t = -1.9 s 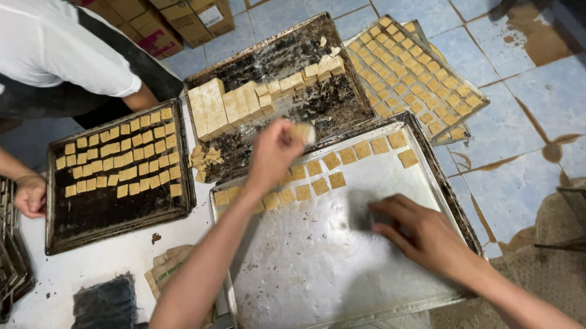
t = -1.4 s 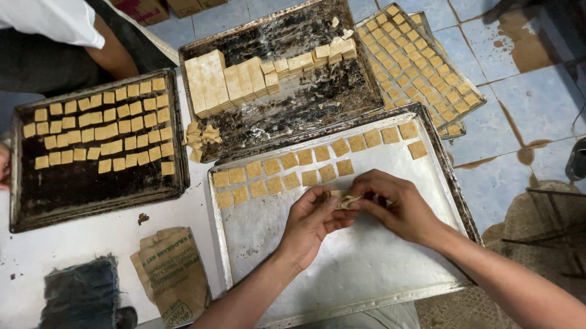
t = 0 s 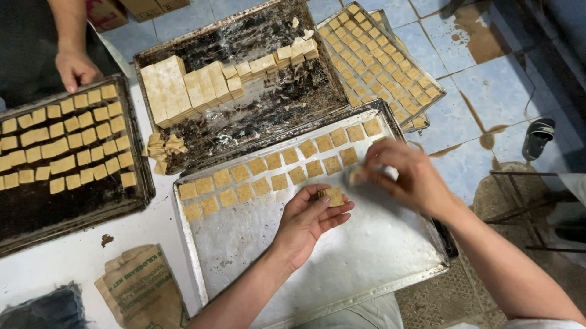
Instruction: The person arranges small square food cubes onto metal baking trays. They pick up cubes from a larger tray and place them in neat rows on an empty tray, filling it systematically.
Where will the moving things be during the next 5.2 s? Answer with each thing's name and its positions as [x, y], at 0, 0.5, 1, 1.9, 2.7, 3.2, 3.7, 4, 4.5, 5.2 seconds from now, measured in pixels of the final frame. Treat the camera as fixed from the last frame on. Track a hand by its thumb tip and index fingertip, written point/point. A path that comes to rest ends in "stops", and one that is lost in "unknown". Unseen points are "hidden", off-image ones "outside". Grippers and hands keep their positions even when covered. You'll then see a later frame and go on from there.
small stack of dough squares: [332, 196] [315, 223] [265, 249] [209, 262] [217, 255] hidden hidden hidden hidden hidden
tan dough square: [355, 176] [367, 151] stops
tan dough square: hidden hidden hidden hidden hidden [263, 224] [258, 207] [255, 209] stops
left hand: [326, 198]/[330, 190] [306, 223]/[313, 215] [254, 251]/[265, 236] [208, 261]/[217, 244] [215, 260]/[214, 250] [248, 252]/[248, 246] [257, 258]/[261, 255] [270, 257]/[274, 255] [242, 151]/[229, 136] [239, 88]/[236, 82]
right hand: [364, 180]/[364, 173] [371, 165]/[365, 148] [280, 252]/[272, 244] [215, 269]/[203, 260] [233, 230]/[229, 220] [271, 226]/[270, 219] [280, 214]/[274, 203] [283, 213]/[277, 199] [306, 242]/[305, 225] [329, 247]/[327, 231]

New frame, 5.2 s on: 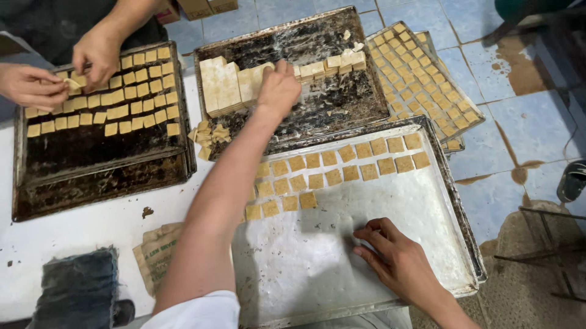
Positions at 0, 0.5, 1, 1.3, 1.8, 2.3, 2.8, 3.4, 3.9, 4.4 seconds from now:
small stack of dough squares: hidden [316, 222] [309, 247] [313, 242] [322, 234] [340, 229] [346, 229] [344, 227] [356, 228] [362, 226]
left hand: [284, 90]/[283, 84] [318, 229]/[319, 210] [297, 239]/[306, 236] [304, 240]/[312, 235] [320, 241]/[323, 224] [331, 230]/[338, 218] [335, 228]/[346, 219] [337, 229]/[342, 220] [346, 227]/[350, 221] [366, 231]/[363, 220]
right hand: [358, 251]/[357, 236] [330, 230]/[325, 211] [326, 253]/[325, 247] [343, 203]/[338, 194] [346, 215]/[339, 200] [350, 221]/[343, 206] [356, 237]/[355, 223] [367, 200]/[367, 191] [388, 204]/[382, 189] [385, 236]/[374, 218]

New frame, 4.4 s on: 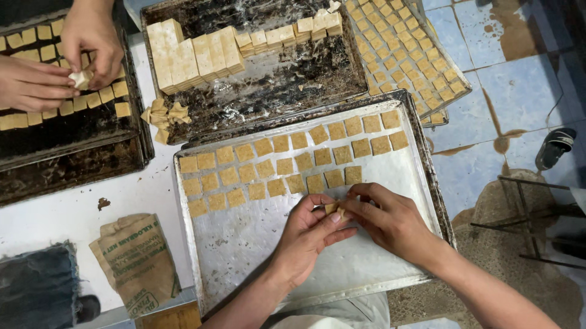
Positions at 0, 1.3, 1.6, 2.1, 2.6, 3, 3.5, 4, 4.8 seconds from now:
small stack of dough squares: [333, 210] [357, 205] [369, 202] [375, 215] hidden hidden hidden hidden hidden
left hand: [336, 215]/[334, 204] [361, 209]/[360, 204] [373, 206]/[371, 200] [378, 223]/[376, 210] [381, 236]/[385, 232] [399, 248]/[405, 237] [241, 75]/[216, 71] [230, 57]/[221, 49] [252, 250]/[254, 247]
right hand: [357, 220]/[345, 203] [384, 184]/[377, 170] [404, 180]/[400, 164] [391, 217]/[388, 204] [402, 193]/[404, 179] [413, 199]/[408, 179] [418, 225]/[425, 204] [417, 236]/[425, 218] [273, 254]/[264, 241]

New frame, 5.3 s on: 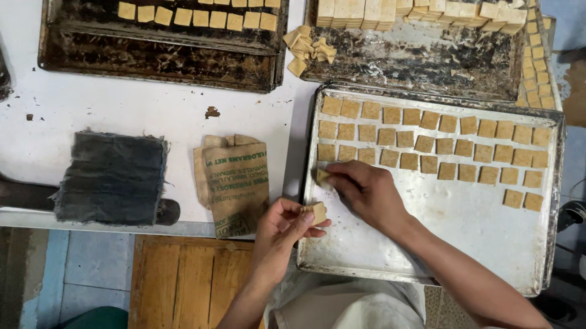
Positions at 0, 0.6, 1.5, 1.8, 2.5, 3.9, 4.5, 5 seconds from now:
small stack of dough squares: [315, 213] [311, 210] [354, 221] [352, 218] [362, 212] hidden hidden hidden
tan dough square: hidden hidden hidden [372, 200] [388, 183] stops
tan dough square: hidden hidden hidden hidden [397, 217] [409, 185] stops
left hand: [308, 213]/[307, 212] [301, 210]/[302, 210] [347, 222]/[345, 225] [346, 221]/[348, 219] [349, 207]/[358, 211] [428, 234]/[423, 235] [449, 242]/[438, 230] [376, 33]/[368, 6]
right hand: [332, 182]/[329, 167] [352, 195]/[347, 182] [371, 188]/[370, 178] [379, 207]/[379, 196] [404, 228]/[395, 201] [452, 202]/[453, 188] [466, 212]/[466, 195] [465, 236]/[470, 219]

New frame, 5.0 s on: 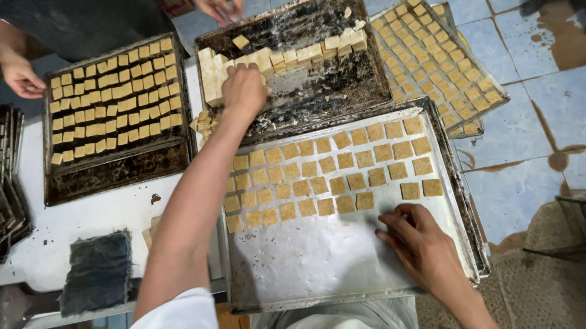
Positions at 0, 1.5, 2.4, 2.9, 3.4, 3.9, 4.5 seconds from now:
small stack of dough squares: [260, 82] [360, 250] [301, 263] [234, 283] [245, 276] [242, 280] [266, 274]
left hand: [267, 91]/[252, 75] [348, 244]/[356, 238] [293, 265]/[298, 251] [224, 286]/[232, 272] [245, 281]/[252, 266] [234, 282]/[241, 271] [254, 276]/[268, 266]
right hand: [384, 239]/[386, 220] [379, 262]/[376, 251] [401, 215]/[398, 203] [252, 253]/[247, 243] [257, 282]/[246, 270] [266, 254]/[261, 243] [279, 255]/[274, 241]

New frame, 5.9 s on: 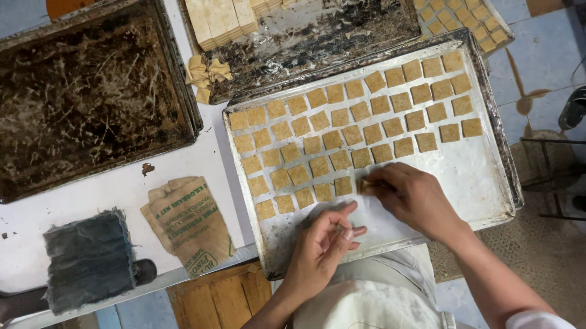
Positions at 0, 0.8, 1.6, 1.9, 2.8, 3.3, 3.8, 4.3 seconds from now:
small stack of dough squares: hidden hidden hidden hidden hidden [344, 204] [328, 223] [344, 221]
tan dough square: hidden hidden hidden hidden hidden hidden [350, 181] [382, 177]
left hand: [348, 232]/[351, 227] [339, 206]/[331, 185] [301, 29]/[269, 38] [236, 23]/[208, 11] [242, 22]/[238, 10] [346, 211]/[346, 189] [321, 227]/[323, 213] [342, 228]/[341, 212]
right hand: [374, 192]/[371, 180] [391, 186]/[389, 169] [417, 193]/[415, 176] [419, 194]/[417, 177] [407, 188]/[412, 172] [363, 205]/[354, 190] [357, 192]/[357, 183] [395, 185]/[389, 172]

